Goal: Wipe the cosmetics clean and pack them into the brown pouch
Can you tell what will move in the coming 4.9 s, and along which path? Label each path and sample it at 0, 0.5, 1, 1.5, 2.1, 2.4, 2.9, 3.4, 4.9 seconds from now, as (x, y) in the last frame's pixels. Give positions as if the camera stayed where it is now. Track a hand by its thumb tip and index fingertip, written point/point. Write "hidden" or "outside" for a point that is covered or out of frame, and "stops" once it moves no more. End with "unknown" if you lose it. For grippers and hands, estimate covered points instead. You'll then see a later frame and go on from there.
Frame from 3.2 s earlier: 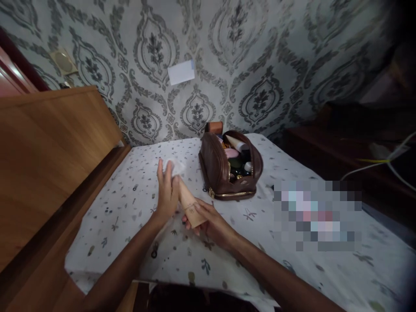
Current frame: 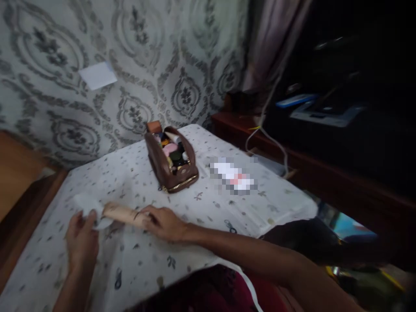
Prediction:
beige cosmetic tube: (125, 215) (137, 218) (125, 219) (135, 215) (135, 211) (128, 208) (134, 209) (127, 207) (123, 233)
white wipe: (91, 211) (120, 211) (142, 218) (120, 212) (117, 203) (142, 206) (116, 203) (147, 205) (96, 266)
left hand: (93, 215)/(99, 219) (116, 221)/(117, 214) (131, 227)/(138, 215) (115, 223)/(120, 213) (115, 213)/(119, 206) (135, 218)/(141, 208) (115, 212)/(119, 206) (140, 220)/(146, 208) (95, 224)/(104, 247)
right hand: (144, 224)/(139, 215) (147, 217)/(143, 215) (149, 225)/(145, 221) (147, 218)/(144, 213) (150, 213)/(145, 207) (149, 215)/(147, 211) (148, 211)/(147, 207) (147, 211)/(148, 210) (142, 230)/(134, 219)

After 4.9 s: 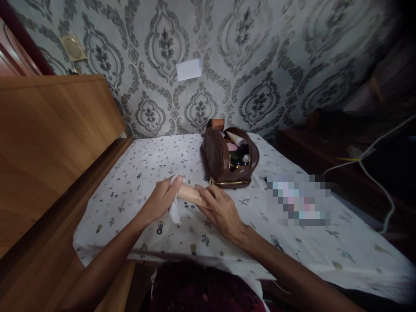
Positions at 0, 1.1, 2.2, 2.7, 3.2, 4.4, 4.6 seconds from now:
beige cosmetic tube: (189, 194) (193, 185) (218, 176) (254, 160) hidden (236, 137) (235, 137)
white wipe: (175, 205) (212, 225) (208, 164) (293, 196) (255, 195) (222, 199) (222, 200)
left hand: (183, 176)/(178, 196) (218, 250)/(216, 217) (207, 170)/(199, 160) (243, 195)/(269, 186) (225, 196)/(243, 186) (203, 205)/(220, 199) (201, 205)/(219, 198)
right hand: (198, 201)/(194, 189) (205, 181)/(190, 190) (235, 191)/(225, 177) (268, 165)/(238, 176) unknown

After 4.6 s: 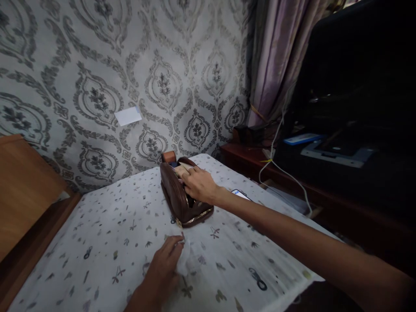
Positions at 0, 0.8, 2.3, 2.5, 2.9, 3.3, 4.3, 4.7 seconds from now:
beige cosmetic tube: (181, 172) (188, 179) (194, 183) (192, 184) (189, 187) stops
white wipe: (186, 255) (145, 231) (134, 221) (134, 221) hidden hidden hidden hidden
left hand: (171, 266)/(187, 247) (151, 228)/(144, 225) (195, 180)/(196, 175) (195, 180)/(195, 176) (195, 181)/(194, 177) (195, 182)/(193, 177) (193, 180)/(192, 182) (195, 178)/(194, 177)
right hand: (185, 182)/(180, 172) (196, 182)/(200, 169) unknown

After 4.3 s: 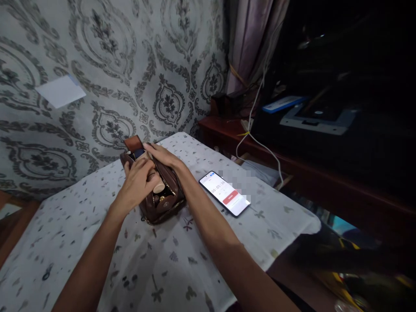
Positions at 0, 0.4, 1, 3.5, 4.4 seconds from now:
left hand: (155, 173)/(155, 176) (157, 171)/(158, 169) (164, 179)/(159, 169) unknown
right hand: (141, 143)/(143, 150) (136, 146)/(143, 145) (137, 145)/(140, 148) (140, 152)/(142, 144) (144, 138)/(139, 149)

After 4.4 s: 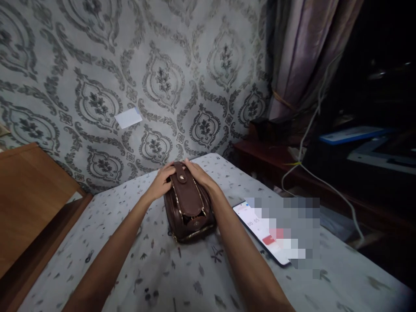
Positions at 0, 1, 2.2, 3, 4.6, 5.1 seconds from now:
brown leather pouch: (188, 202) (188, 201) (185, 204) (185, 205) (179, 203) (183, 203)
left hand: (180, 179)/(186, 172) (188, 211)/(181, 179) (189, 218)/(177, 185) (171, 178)/(170, 167) unknown
right hand: (183, 157)/(175, 166) (178, 164)/(175, 165) (175, 182)/(181, 169) (174, 195)/(182, 174) (170, 207)/(176, 179) (168, 209)/(176, 180)

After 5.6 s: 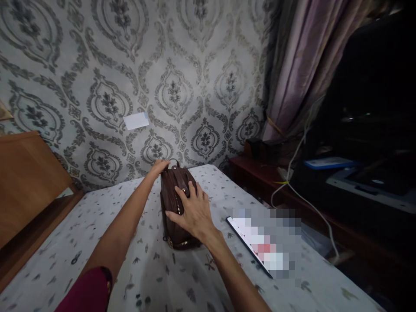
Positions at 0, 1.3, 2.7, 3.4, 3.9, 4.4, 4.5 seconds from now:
left hand: (171, 163)/(169, 163) (180, 159)/(178, 159) unknown
right hand: (167, 213)/(177, 187) (166, 214)/(176, 188) (167, 213)/(177, 186) (166, 208)/(179, 183) (165, 190)/(174, 176) stops

